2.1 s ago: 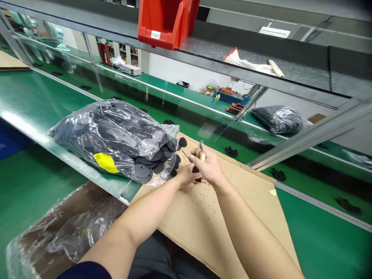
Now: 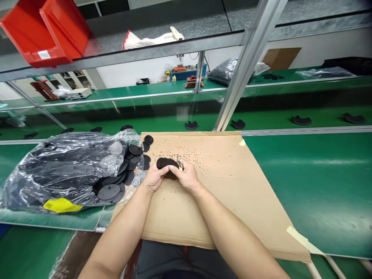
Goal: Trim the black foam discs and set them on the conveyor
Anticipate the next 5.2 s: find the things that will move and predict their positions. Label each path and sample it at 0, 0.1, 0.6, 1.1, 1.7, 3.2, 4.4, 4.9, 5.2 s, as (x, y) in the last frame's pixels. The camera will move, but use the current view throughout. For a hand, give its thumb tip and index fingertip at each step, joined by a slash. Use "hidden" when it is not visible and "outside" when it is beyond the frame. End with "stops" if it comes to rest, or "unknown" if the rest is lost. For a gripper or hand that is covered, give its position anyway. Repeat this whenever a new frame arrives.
small cutters with cream handles: (180, 164) (180, 165) (177, 169) (177, 169) (184, 166) (189, 161) hidden hidden hidden
curved black plastic part: (163, 164) (164, 163) (165, 165) (167, 164) (166, 166) hidden (140, 130) stops
curved black plastic part: (191, 126) (191, 126) (191, 126) (191, 126) (191, 126) (191, 126) hidden (164, 160) (161, 157)
left hand: (170, 167)/(171, 163) (171, 167)/(171, 164) (165, 161)/(169, 158) (166, 162)/(169, 158) (169, 168)/(159, 166) (159, 127)/(155, 120) unknown
right hand: (170, 166)/(177, 169) (170, 166)/(177, 170) (171, 167)/(168, 164) (172, 169)/(167, 165) (176, 164)/(177, 162) (184, 155)/(182, 155) unknown

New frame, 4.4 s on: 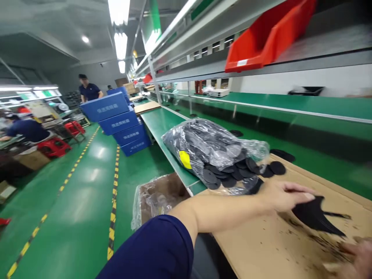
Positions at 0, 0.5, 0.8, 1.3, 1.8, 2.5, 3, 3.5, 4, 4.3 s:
small cutters with cream handles: hidden hidden hidden (355, 258) (353, 258) (364, 264) (345, 260) (319, 249) (316, 248) (319, 250)
curved black plastic part: hidden (305, 213) (302, 204) (315, 214) (319, 215) (328, 212) (321, 219) (319, 228) (318, 229) (321, 227)

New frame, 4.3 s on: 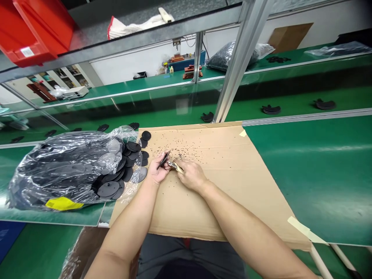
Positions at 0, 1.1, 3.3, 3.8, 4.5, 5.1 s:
small cutters with cream handles: (176, 167) (188, 157) hidden hidden (188, 153) (186, 155)
curved black plastic part: (164, 160) (150, 159) hidden (171, 146) (172, 153) (168, 156)
black foam disc: (146, 136) (146, 136) (146, 136) (146, 136) (181, 154) (178, 157)
left hand: (167, 154)/(168, 152) (155, 153)/(157, 152) unknown
right hand: (180, 170)/(174, 165) (185, 156)/(180, 155) unknown

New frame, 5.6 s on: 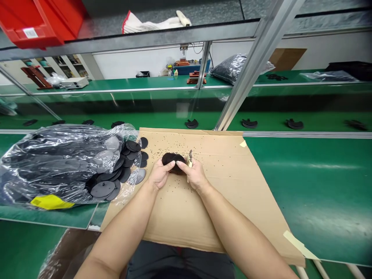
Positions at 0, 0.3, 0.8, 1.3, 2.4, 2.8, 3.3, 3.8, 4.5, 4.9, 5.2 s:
small cutters with cream handles: (190, 160) (186, 162) (185, 168) (187, 163) (191, 157) (191, 157) (179, 166) stops
curved black plastic part: (169, 160) (168, 159) (171, 163) (168, 159) (122, 122) stops
black foam disc: (178, 164) (173, 160) (174, 160) (173, 158) hidden hidden hidden hidden hidden hidden hidden
curved black plastic part: (191, 124) (191, 124) (191, 124) (191, 124) (190, 121) (175, 135) (161, 162) stops
left hand: (176, 162)/(175, 156) (174, 158)/(172, 154) (173, 158)/(176, 158) (174, 158)/(172, 155) (187, 125)/(184, 118) (172, 133)/(168, 132) (162, 154)/(161, 152) stops
right hand: (178, 162)/(181, 162) (177, 162)/(177, 160) (178, 165)/(175, 162) (182, 159)/(180, 158) (188, 154)/(187, 154) (184, 156)/(187, 150) (178, 167)/(175, 161) (176, 167)/(174, 161) (177, 168)/(174, 165) (178, 169)/(175, 168) (181, 171)/(177, 169)

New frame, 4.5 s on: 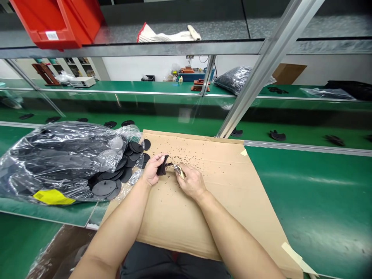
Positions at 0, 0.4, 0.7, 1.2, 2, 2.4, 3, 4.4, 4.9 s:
small cutters with cream handles: (178, 170) (179, 171) (179, 171) (179, 172) (179, 175) (170, 183) (173, 177) (192, 168) (149, 141)
curved black plastic part: (162, 165) (162, 166) (162, 166) (163, 166) (171, 163) (170, 167) (162, 169) (170, 165) (174, 168)
left hand: (166, 157)/(165, 155) (166, 157)/(165, 154) (166, 158)/(165, 155) (166, 158)/(164, 155) (171, 164)/(168, 155) (169, 160)/(167, 155) (166, 162)/(166, 159) (167, 158)/(165, 155) unknown
right hand: (179, 172)/(176, 168) (180, 173)/(176, 171) (182, 175)/(178, 173) (183, 177)/(180, 177) (175, 176)/(173, 170) (170, 185)/(166, 181) (175, 180)/(170, 170) (185, 166)/(187, 157) (150, 147)/(149, 144)

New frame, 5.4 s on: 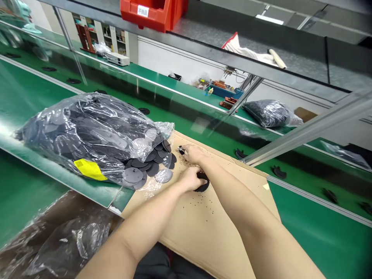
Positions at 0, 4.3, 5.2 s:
small cutters with cream handles: (182, 150) (218, 187) (219, 188)
black foam disc: (181, 150) (214, 178) (213, 176)
left hand: (206, 183)/(205, 175) (213, 181)/(207, 172) (209, 172)/(208, 171)
right hand: (185, 156)/(181, 150) (212, 178)/(210, 176) (212, 182)/(209, 177)

